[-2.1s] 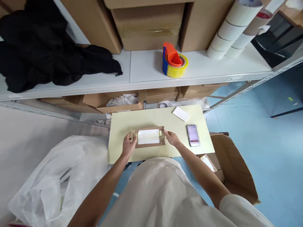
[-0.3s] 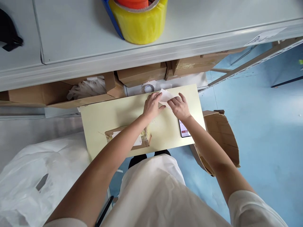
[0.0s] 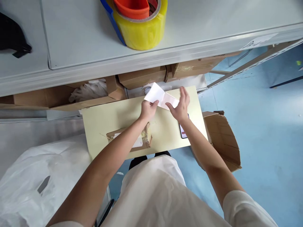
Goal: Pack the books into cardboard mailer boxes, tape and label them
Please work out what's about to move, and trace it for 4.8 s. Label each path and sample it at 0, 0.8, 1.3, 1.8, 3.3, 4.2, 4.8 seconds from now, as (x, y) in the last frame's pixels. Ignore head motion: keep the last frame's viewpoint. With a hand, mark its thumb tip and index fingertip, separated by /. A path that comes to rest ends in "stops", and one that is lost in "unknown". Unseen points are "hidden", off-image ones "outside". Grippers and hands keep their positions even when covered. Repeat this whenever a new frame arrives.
white adhesive shipping label: (155, 95) (152, 107) (148, 105) (150, 117) outside outside outside
left hand: (158, 101)/(158, 100) (156, 101)/(156, 104) (150, 98)/(149, 98) (147, 106)/(147, 109) outside/(97, 213) outside/(98, 219) (95, 226)/(106, 218)
right hand: (166, 102)/(174, 91) (164, 103)/(162, 104) (171, 105)/(168, 97) (162, 108)/(159, 102) (93, 226)/(88, 218) (101, 224)/outside outside

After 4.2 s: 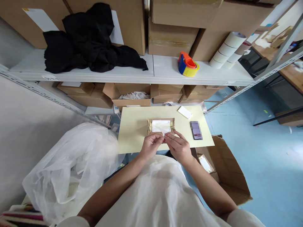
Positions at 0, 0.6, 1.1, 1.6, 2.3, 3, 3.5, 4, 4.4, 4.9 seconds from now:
white adhesive shipping label: (163, 135) (168, 137) (173, 133) (178, 121) (177, 120) (171, 115) (174, 123) (170, 134) (163, 130) (161, 126)
left hand: (165, 138)/(165, 140) (167, 139)/(168, 142) (168, 134)/(168, 137) (153, 118)/(151, 119) (136, 90)/(138, 91) (169, 126)/(172, 127) (166, 127)/(163, 128) (159, 133)/(158, 135) (155, 131)/(154, 133) (154, 127)/(152, 126)
right hand: (168, 142)/(161, 138) (170, 142)/(167, 139) (179, 131)/(177, 134) (188, 119)/(188, 123) (184, 123)/(183, 126) (177, 122)/(172, 123) (188, 122)/(187, 118) (183, 131)/(181, 135) (174, 127)/(173, 130) (170, 124)/(170, 126)

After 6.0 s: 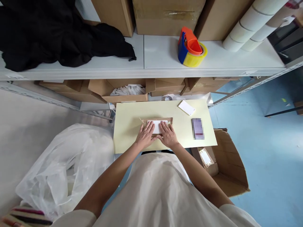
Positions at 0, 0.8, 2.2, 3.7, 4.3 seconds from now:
small taped cardboard mailer box: (158, 127) (158, 127) (157, 128) (246, 166) hidden
white adhesive shipping label: (158, 127) (157, 128) (157, 127) (243, 165) hidden
left hand: (157, 137)/(156, 126) (153, 143)/(152, 129) (150, 131)/(144, 122) (237, 163)/(236, 149) (148, 155)/(145, 147)
right hand: (157, 136)/(160, 124) (162, 140)/(165, 129) (168, 131)/(172, 124) (243, 170)/(246, 163) (170, 147)/(166, 142)

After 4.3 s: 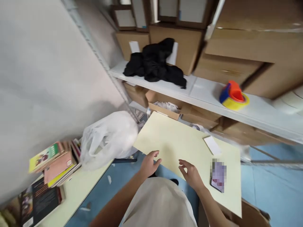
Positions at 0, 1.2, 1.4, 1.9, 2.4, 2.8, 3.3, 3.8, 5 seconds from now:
small green and yellow children's book: (45, 157) (45, 157) (45, 157) (45, 157) (38, 174) (31, 193) (67, 179) (133, 163) (165, 141)
left hand: (160, 160)/(161, 152) (47, 193)/(43, 189) (25, 188)/(22, 183) (37, 164)/(34, 159) (22, 185)/(24, 187) (10, 216)/(24, 209) (53, 196)/(63, 193) (121, 171)/(125, 168) (154, 138)/(155, 138)
right hand: (180, 167)/(178, 161) (77, 169)/(74, 170) (55, 169)/(50, 170) (49, 164)/(52, 155) (42, 162)/(48, 156) (29, 180)/(42, 178) (69, 164)/(77, 168) (144, 153)/(145, 155) (175, 142)/(176, 136)

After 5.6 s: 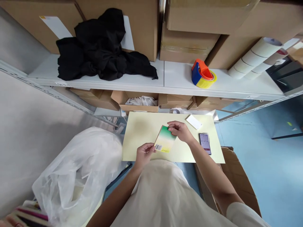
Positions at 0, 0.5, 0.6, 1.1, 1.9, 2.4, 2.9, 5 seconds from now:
small green and yellow children's book: (165, 139) (169, 138) (170, 139) (168, 138) (168, 140) (166, 137) (163, 139) (135, 119)
left hand: (156, 147)/(155, 146) (161, 150)/(160, 149) (161, 151)/(160, 151) (158, 149)/(157, 151) (160, 147)/(161, 147) (159, 147)/(160, 143) (155, 147)/(155, 140) (152, 123)/(152, 119)
right hand: (170, 129)/(168, 125) (178, 129)/(176, 126) (178, 130)/(176, 127) (180, 128)/(175, 126) (168, 128)/(166, 127) (173, 142)/(171, 140) (171, 142)/(168, 140) (168, 121)/(168, 118)

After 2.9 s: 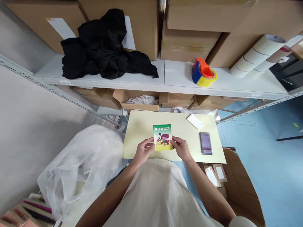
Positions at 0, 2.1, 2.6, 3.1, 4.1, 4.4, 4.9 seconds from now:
small green and yellow children's book: (163, 137) (136, 118) stops
orange and blue tape dispenser with yellow tape: (204, 73) (204, 73) (201, 76) (206, 78) (187, 135) (187, 134) (190, 133)
left hand: (154, 145)/(154, 138) (152, 121)/(152, 117) unknown
right hand: (170, 140)/(167, 138) (168, 120)/(168, 116) (215, 71)/(214, 72) (216, 86)/(220, 80) (191, 140)/(195, 135) (191, 140)/(195, 136) (190, 144)/(192, 137)

